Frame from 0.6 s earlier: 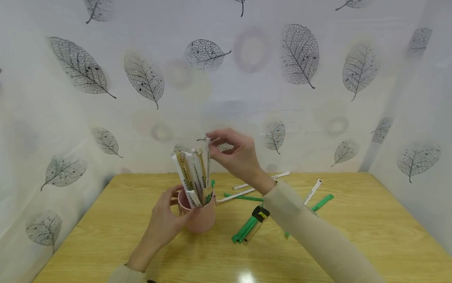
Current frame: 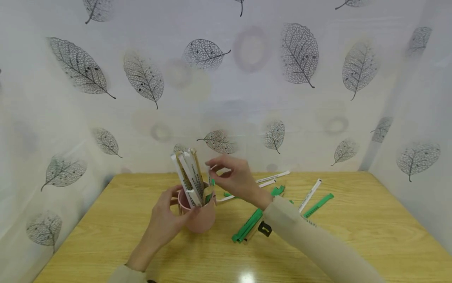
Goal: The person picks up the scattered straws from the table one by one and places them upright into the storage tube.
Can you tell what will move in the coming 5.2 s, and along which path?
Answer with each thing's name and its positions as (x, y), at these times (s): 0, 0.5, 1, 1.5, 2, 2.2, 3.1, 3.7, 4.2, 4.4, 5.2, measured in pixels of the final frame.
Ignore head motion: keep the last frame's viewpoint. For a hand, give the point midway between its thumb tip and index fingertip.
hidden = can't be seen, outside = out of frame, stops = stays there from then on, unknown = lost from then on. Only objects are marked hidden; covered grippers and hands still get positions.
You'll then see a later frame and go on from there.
green wrapped straw: (255, 216) (255, 216) (255, 216) (263, 215) (259, 210) (259, 209) (242, 190) (239, 169) (225, 158) (221, 159) (211, 180)
right hand: (208, 170) (211, 169) (240, 208) (256, 226) (247, 225) (245, 221) (238, 190) (245, 149) (233, 135) (226, 137) (211, 165)

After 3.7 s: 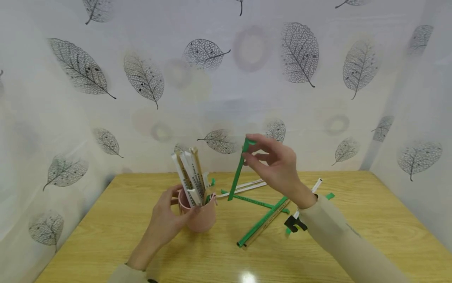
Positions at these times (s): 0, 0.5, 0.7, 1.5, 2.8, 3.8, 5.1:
green wrapped straw: (239, 169) (225, 158) (221, 159) (211, 180) stops
green wrapped straw: (264, 219) (264, 219) (264, 219) (264, 219) (264, 219) (265, 219) (257, 201)
right hand: (245, 148) (233, 135) (226, 137) (211, 165) (214, 169) (248, 241) (243, 201)

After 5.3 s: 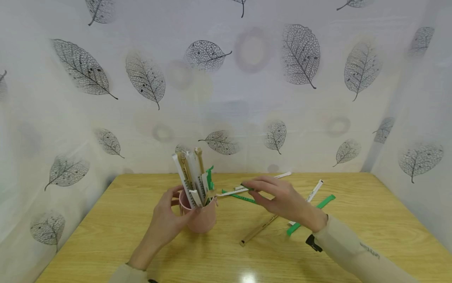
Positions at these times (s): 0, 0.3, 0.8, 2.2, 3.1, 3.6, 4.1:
green wrapped straw: (254, 193) (254, 186) (246, 172) (207, 157) (209, 181) (206, 180) (206, 180)
right hand: (247, 191) (247, 175) (244, 155) (209, 137) (209, 172) (216, 170) (239, 214)

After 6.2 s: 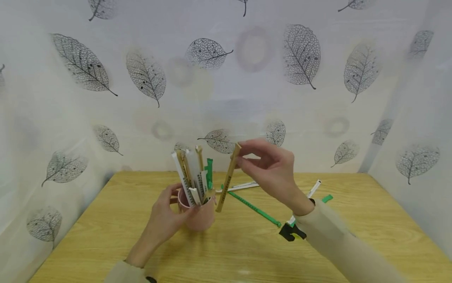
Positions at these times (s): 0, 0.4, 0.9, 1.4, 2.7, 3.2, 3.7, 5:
brown wrapped straw: (228, 178) (216, 162) (209, 156) (207, 167) (209, 185) stops
right hand: (237, 156) (225, 136) (217, 124) (204, 144) (207, 173) (219, 167) (238, 188) (235, 197)

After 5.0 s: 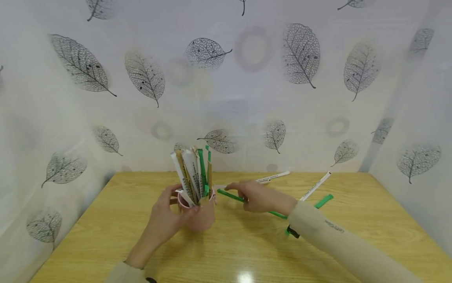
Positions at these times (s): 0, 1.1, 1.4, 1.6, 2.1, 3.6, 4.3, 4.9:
green wrapped straw: (254, 204) (250, 171) (243, 159) (235, 152) (213, 150) (205, 179) (206, 184) (209, 179)
right hand: (235, 197) (248, 152) (244, 142) (239, 135) (216, 135) (205, 176) (206, 180) (241, 180)

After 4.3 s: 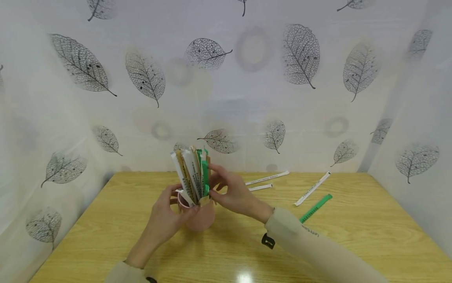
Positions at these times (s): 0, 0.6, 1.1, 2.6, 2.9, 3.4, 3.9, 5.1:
green wrapped straw: (309, 214) (309, 214) (309, 214) (304, 215) (288, 211) (280, 192) (260, 173) (214, 159)
right hand: (206, 180) (241, 180) (287, 220) (281, 222) (272, 209) (260, 185) (250, 159) (213, 141)

